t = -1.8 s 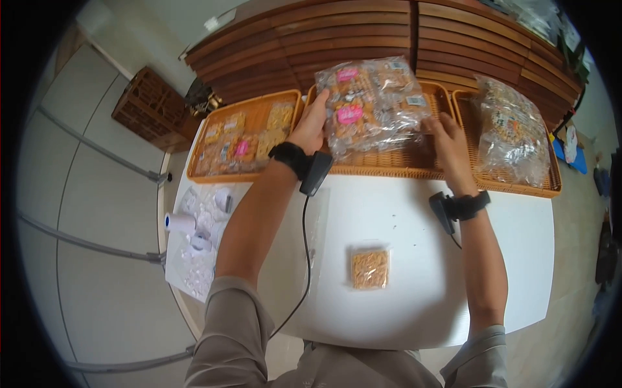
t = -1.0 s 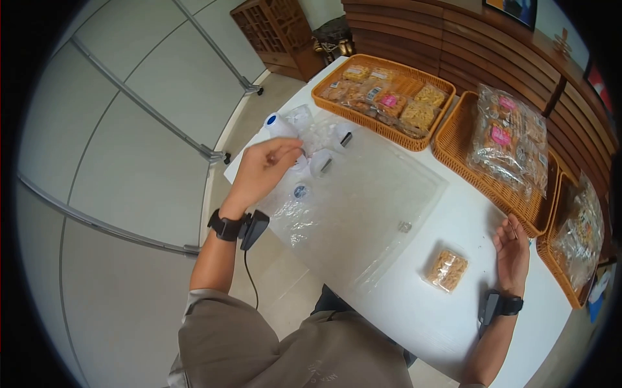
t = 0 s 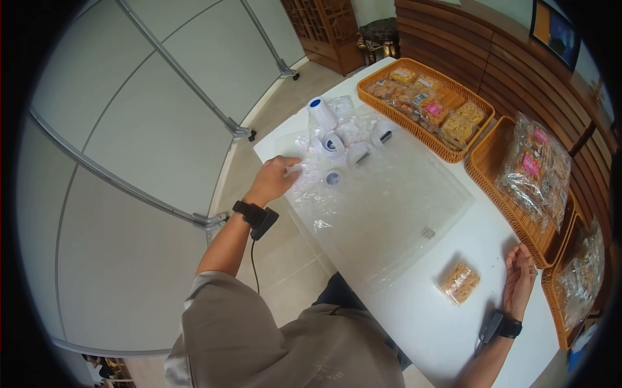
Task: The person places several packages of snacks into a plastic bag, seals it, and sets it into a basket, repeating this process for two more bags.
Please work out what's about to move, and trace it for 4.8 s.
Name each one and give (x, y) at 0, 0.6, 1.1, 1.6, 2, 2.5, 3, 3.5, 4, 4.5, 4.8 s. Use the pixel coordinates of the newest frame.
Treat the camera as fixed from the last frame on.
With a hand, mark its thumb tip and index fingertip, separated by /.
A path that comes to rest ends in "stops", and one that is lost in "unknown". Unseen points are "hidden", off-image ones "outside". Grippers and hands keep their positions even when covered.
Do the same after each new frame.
small white price sticker: hidden hidden hidden hidden hidden (353, 125) (537, 171) (532, 172) stops
left hand: (298, 174)/(298, 162) (299, 168)/(302, 164) (298, 166)/(300, 164) (298, 167)/(299, 167) (301, 167)/(302, 166) (359, 129)/(358, 132) (541, 172)/(532, 176) (533, 171)/(526, 167) (531, 171)/(526, 166) (530, 174)/(532, 166) (524, 173)/(532, 171)

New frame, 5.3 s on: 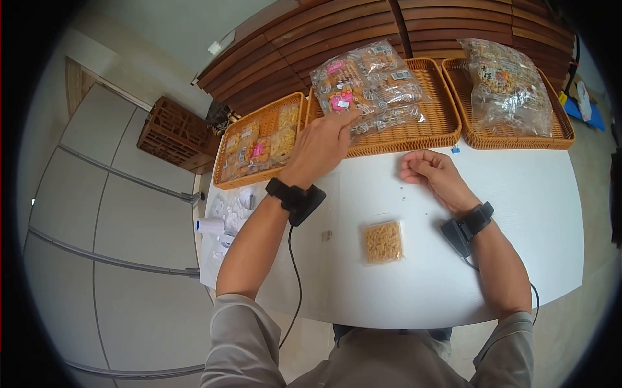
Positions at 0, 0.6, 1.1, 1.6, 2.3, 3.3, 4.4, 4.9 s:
wrapped golden-brown square snack: (383, 242) (383, 242) (383, 242) (379, 229) (377, 208) (355, 185) (354, 189) (354, 193)
left hand: (347, 126)/(357, 112) (342, 188)/(354, 175) (327, 181)/(341, 167) (326, 180)/(338, 167) (326, 178)/(337, 167) (322, 176)/(333, 162) (308, 170)/(322, 162) (307, 170)/(322, 161)
right hand: (412, 161)/(404, 161) (406, 161)/(398, 161) (390, 252)/(367, 212) (377, 255)/(357, 215) (371, 235)/(361, 196) (346, 203)/(347, 170) (349, 212)/(341, 177) (349, 218)/(339, 179)

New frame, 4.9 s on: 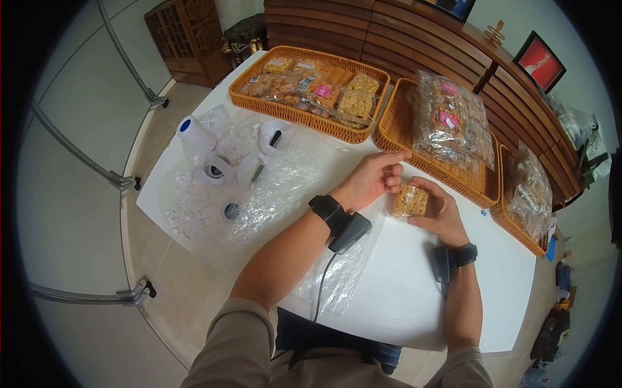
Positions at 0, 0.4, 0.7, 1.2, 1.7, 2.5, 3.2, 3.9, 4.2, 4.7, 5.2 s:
wrapped yellow square snack: (356, 104) (356, 104) (356, 104) (356, 104) (356, 104) (356, 104) (356, 104) (362, 107) (370, 94) (373, 108) (383, 157)
left hand: (399, 154)/(409, 155) (399, 155)/(409, 155) (399, 155)/(409, 155) (399, 157)/(410, 156) (402, 154)/(416, 151) (393, 88)/(413, 88) (344, 34)/(352, 38) (359, 127)/(364, 93) (376, 116)/(371, 75) (378, 100)/(386, 94) (387, 151)/(393, 147)
right hand: (409, 224)/(413, 181) (410, 222)/(414, 182) (410, 222)/(413, 183) (410, 221)/(414, 183) (409, 220)/(414, 184) (411, 220)/(414, 187) (411, 220)/(415, 185) (412, 218)/(416, 185) (412, 218)/(415, 184) (412, 217)/(416, 184) (418, 211)/(421, 178)

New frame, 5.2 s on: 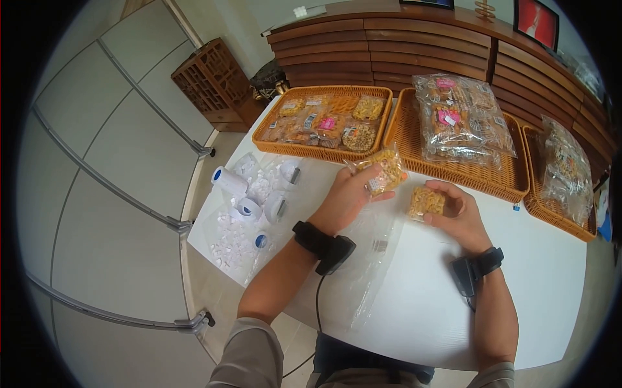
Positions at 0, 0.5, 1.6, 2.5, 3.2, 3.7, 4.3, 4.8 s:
wrapped golden-brown square snack: (427, 203) (432, 189) (413, 201) (422, 211) (423, 211) (426, 211) hidden hidden
wrapped yellow square snack: (382, 173) (391, 178) (398, 184) (419, 197) (422, 196) (425, 197) (431, 194) (429, 199)
left hand: (380, 166)/(391, 161) (385, 177)/(399, 167) (400, 215)/(400, 172) (408, 224)/(399, 166) (405, 212)/(406, 175) (399, 202)/(400, 174) (392, 191)/(395, 172) (369, 160)/(376, 156)
right hand: (425, 220)/(427, 185) (431, 205)/(441, 169) (409, 217)/(426, 166) (407, 226)/(425, 189) (409, 220)/(425, 186) (411, 223)/(426, 186) (419, 208)/(433, 181) (419, 207)/(431, 183)

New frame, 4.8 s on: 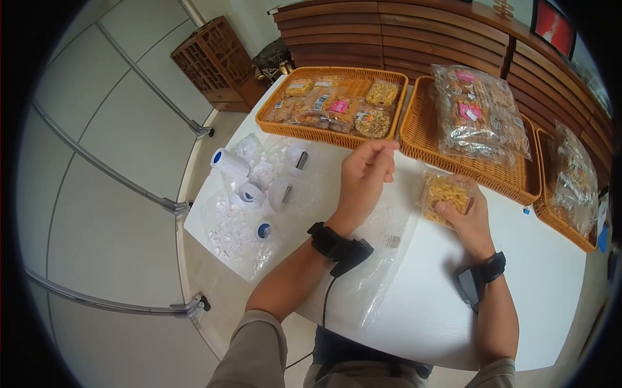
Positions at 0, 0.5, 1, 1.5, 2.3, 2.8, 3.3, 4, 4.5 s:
wrapped yellow square snack: (446, 197) (442, 196) (445, 196) (444, 196) (450, 191) (452, 191) (453, 190) (457, 188) (457, 187)
empty clear plastic bag: (332, 231) (332, 231) (332, 231) (331, 229) (332, 230) (333, 229) (338, 230) (340, 231) (353, 218)
left hand: (388, 150)/(395, 147) (373, 130)/(385, 128) (385, 167)/(384, 171) (386, 225)/(379, 208) (323, 206)/(319, 174) (327, 201)/(318, 164) (318, 187)/(310, 155) (304, 164)/(303, 157) (322, 149)/(325, 151)
right hand: (436, 204)/(449, 179) (435, 206)/(447, 179) (435, 206)/(447, 180) (435, 205)/(446, 179) (443, 195)/(453, 176) (444, 194)/(453, 176) (448, 190)/(453, 175) (455, 185)/(458, 172) (456, 185)/(460, 173)

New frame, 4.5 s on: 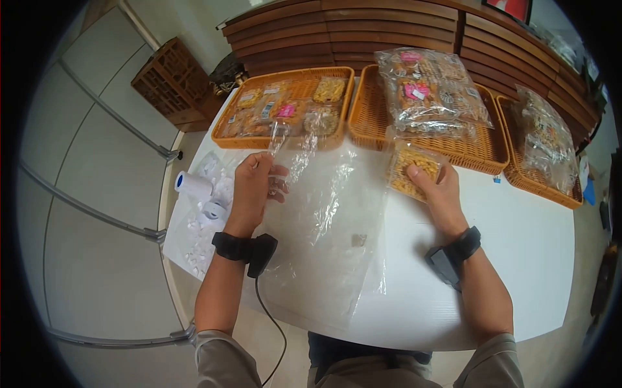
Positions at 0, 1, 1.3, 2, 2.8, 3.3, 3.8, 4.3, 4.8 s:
wrapped golden-brown square snack: hidden hidden hidden (423, 228) (340, 268) (340, 268) (382, 252) (405, 206) (457, 204)
wrapped yellow square snack: (415, 169) (419, 173) (417, 188) (436, 203) (393, 210) (393, 210) (393, 210) (393, 210) (450, 195)
empty clear plastic bag: (316, 218) (310, 237) (308, 241) (297, 251) (294, 251) (309, 241) (316, 239) (317, 239) (312, 240)
left hand: (270, 156)/(275, 158) (291, 166)/(291, 154) stops
right hand: (410, 168)/(414, 154) (429, 158)/(432, 150) (427, 166)/(437, 160) (463, 181)/(468, 191) (447, 214)/(452, 185) (392, 295)/(398, 234) (433, 270)/(427, 215) (429, 222)/(433, 167) (475, 229)/(483, 177)

